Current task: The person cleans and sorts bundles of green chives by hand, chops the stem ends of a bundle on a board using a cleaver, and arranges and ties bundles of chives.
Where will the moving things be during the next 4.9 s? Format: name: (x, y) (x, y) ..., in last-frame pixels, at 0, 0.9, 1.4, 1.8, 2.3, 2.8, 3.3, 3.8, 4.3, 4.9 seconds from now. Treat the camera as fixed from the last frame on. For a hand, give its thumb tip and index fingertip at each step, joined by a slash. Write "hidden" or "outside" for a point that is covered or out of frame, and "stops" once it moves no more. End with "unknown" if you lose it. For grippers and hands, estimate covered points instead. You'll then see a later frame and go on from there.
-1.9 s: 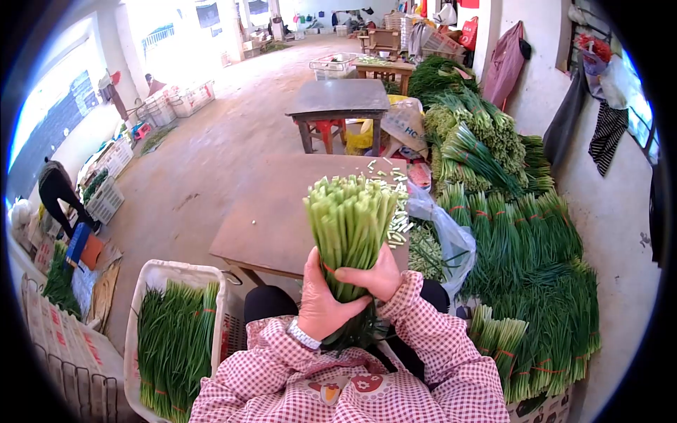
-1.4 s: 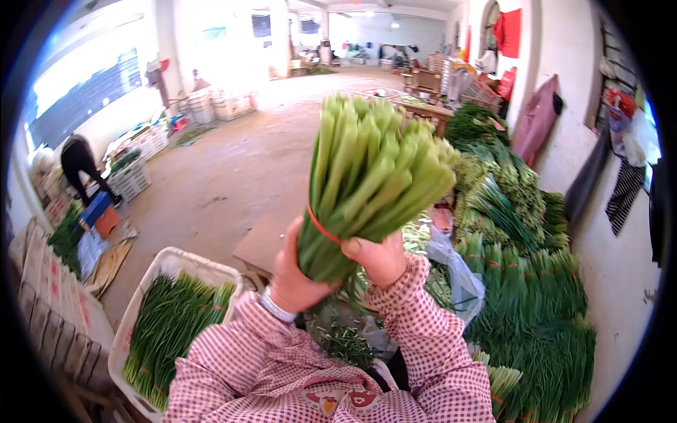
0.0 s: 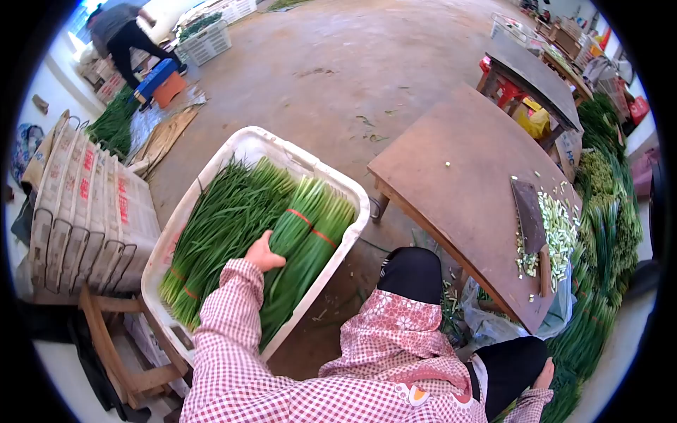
chive bundle with long-tailed red tie: outside outside (551, 418) (546, 412) (548, 414) (555, 419) (558, 420) hidden (584, 228) (476, 221)

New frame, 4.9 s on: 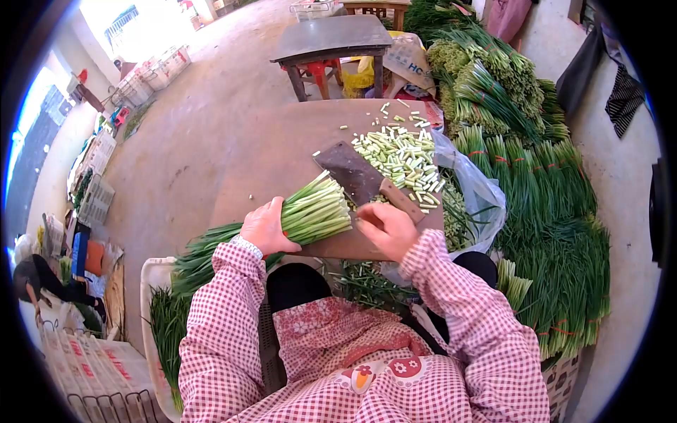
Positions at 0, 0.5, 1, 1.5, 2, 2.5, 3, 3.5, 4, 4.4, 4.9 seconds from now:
chive bundle with long-tailed red tie: (264, 233) (259, 233) (249, 240) (247, 241) (253, 238) (254, 237) (261, 236) (265, 234) (268, 220) (275, 237) (272, 242)
cleaver with wooden handle: (364, 180) (364, 180) (364, 180) (364, 180) (364, 180) (364, 180) (364, 180) (359, 175) (373, 205) (378, 200) (381, 200)
left hand: (296, 246)/(281, 205) (299, 248)/(280, 203) (274, 259)/(257, 214) (272, 258)/(259, 214) (273, 257)/(260, 213) (274, 258)/(260, 213) (319, 244)/(302, 183) (314, 234)/(305, 187) (306, 223)/(285, 170) (334, 241)/(313, 175) (342, 240)/(326, 197)
right hand: (361, 227)/(361, 216) (332, 212)/(339, 202) (328, 212)/(319, 202) (325, 206)/(317, 196) (327, 216)/(337, 205) (331, 206)/(342, 200) (365, 200)/(372, 185) (390, 205)/(391, 179) (393, 245)/(393, 231) (399, 246)/(401, 219) (399, 231)/(401, 210)

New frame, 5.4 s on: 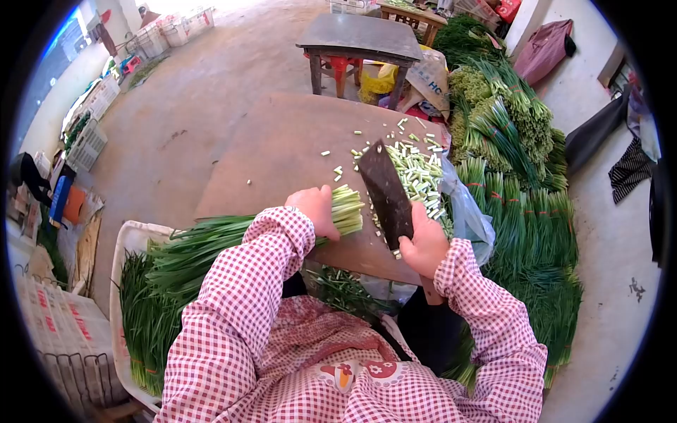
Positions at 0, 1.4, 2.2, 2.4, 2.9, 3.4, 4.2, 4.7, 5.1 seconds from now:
chive bundle with long-tailed red tie: (254, 235) (253, 227) (240, 232) (241, 231) (260, 257) (255, 262) (291, 232) (300, 239) (293, 243)
cleaver with wooden handle: (389, 201) (349, 183) (339, 178) (345, 187) (368, 181) stops
left hand: (333, 235)/(322, 201) (331, 229)/(325, 205) (334, 233)/(323, 198) (332, 235)/(324, 198) (324, 292)/(340, 248) (300, 343)/(299, 328) (302, 245)/(309, 238) (307, 245)/(317, 238) (278, 233)/(311, 234)
right hand: (403, 240)/(406, 211) (364, 222)/(367, 199) (358, 215)/(360, 198) (367, 223)/(367, 206) (334, 219)/(341, 191) (316, 298)/(305, 263) (379, 299)/(374, 290) (348, 311)/(349, 301) (385, 359)/(381, 342)

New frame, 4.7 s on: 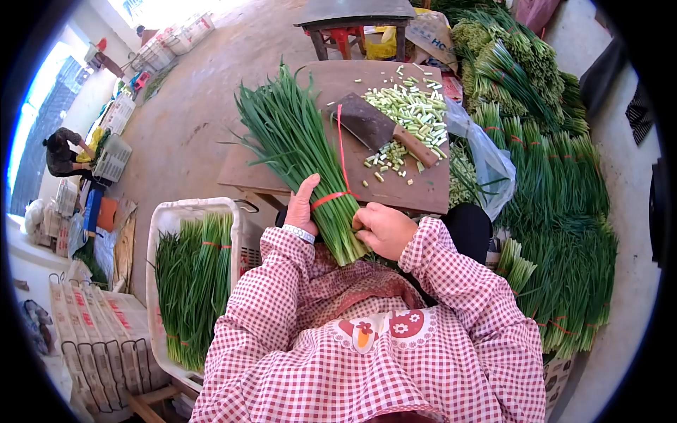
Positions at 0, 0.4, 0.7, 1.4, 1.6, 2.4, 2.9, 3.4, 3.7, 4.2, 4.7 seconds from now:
chive bundle with long-tailed red tie: (307, 169) (301, 173) (278, 159) (263, 174) (312, 236) (316, 238) (325, 235) (334, 250) (336, 240) (339, 246) (299, 242)
left hand: (315, 175)/(326, 173) (285, 164)/(317, 165) (247, 147)/(288, 138) (245, 244)/(266, 221) (272, 305)/(279, 264) (303, 268)/(301, 242) (302, 243)/(300, 230) (325, 263)/(312, 242) (315, 260)/(306, 240) (320, 259)/(311, 240) (276, 247)/(278, 236)
right hand: (361, 236)/(361, 226) (408, 295)/(403, 277) (344, 242)/(345, 228) (327, 276)/(313, 249) (323, 254)/(308, 240) (355, 256)/(344, 237) (476, 199)/(470, 193) (329, 230)/(327, 220) (398, 173)/(395, 171) (363, 220)/(359, 210) (420, 245)/(419, 206)

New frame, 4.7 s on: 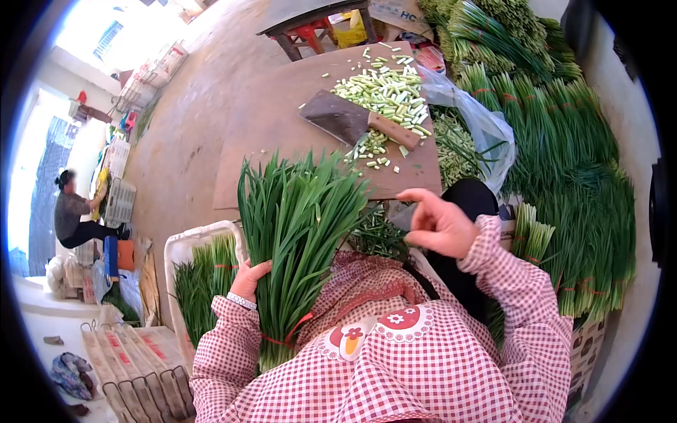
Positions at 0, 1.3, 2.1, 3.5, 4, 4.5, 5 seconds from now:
chive bundle with long-tailed red tie: (294, 254) (297, 255) (324, 224) (302, 228) (304, 235) (300, 237) (306, 234)
left hand: (271, 263)/(274, 251) (283, 290)/(265, 258) (301, 217)/(301, 204) (276, 225)/(279, 212) (291, 270)/(254, 229) (273, 270)/(269, 232) (284, 273)/(272, 244)
right hand: (410, 240)/(401, 198) (362, 290)/(356, 273) (377, 251)/(378, 253) (425, 268)/(426, 249) (322, 297)/(304, 272) (330, 224)/(312, 211) (355, 219)/(355, 213)

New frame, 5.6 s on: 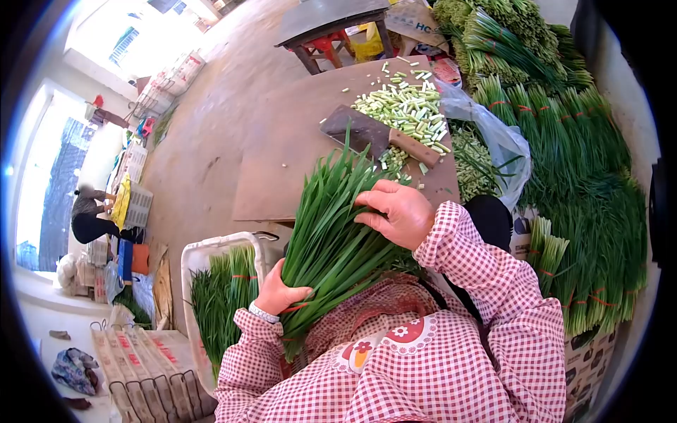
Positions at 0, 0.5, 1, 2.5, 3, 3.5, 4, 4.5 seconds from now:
chive bundle with long-tailed red tie: (330, 249) (330, 249) (329, 249) (312, 259) (318, 252) (318, 244) (312, 249) (309, 251)
left hand: (310, 290)/(297, 258) (313, 294)/(296, 258) (303, 298)/(293, 264) (282, 267)/(277, 251) (298, 270)/(283, 250) (301, 272)/(280, 255) (284, 271)/(272, 252) (283, 276)/(274, 260)
right hand: (363, 221)/(359, 202) (356, 217)/(352, 205) (405, 179)/(403, 181) (354, 275)/(348, 261) (349, 271)/(344, 257) (355, 255)/(348, 246) (358, 251)/(349, 247) (431, 202)/(415, 203)

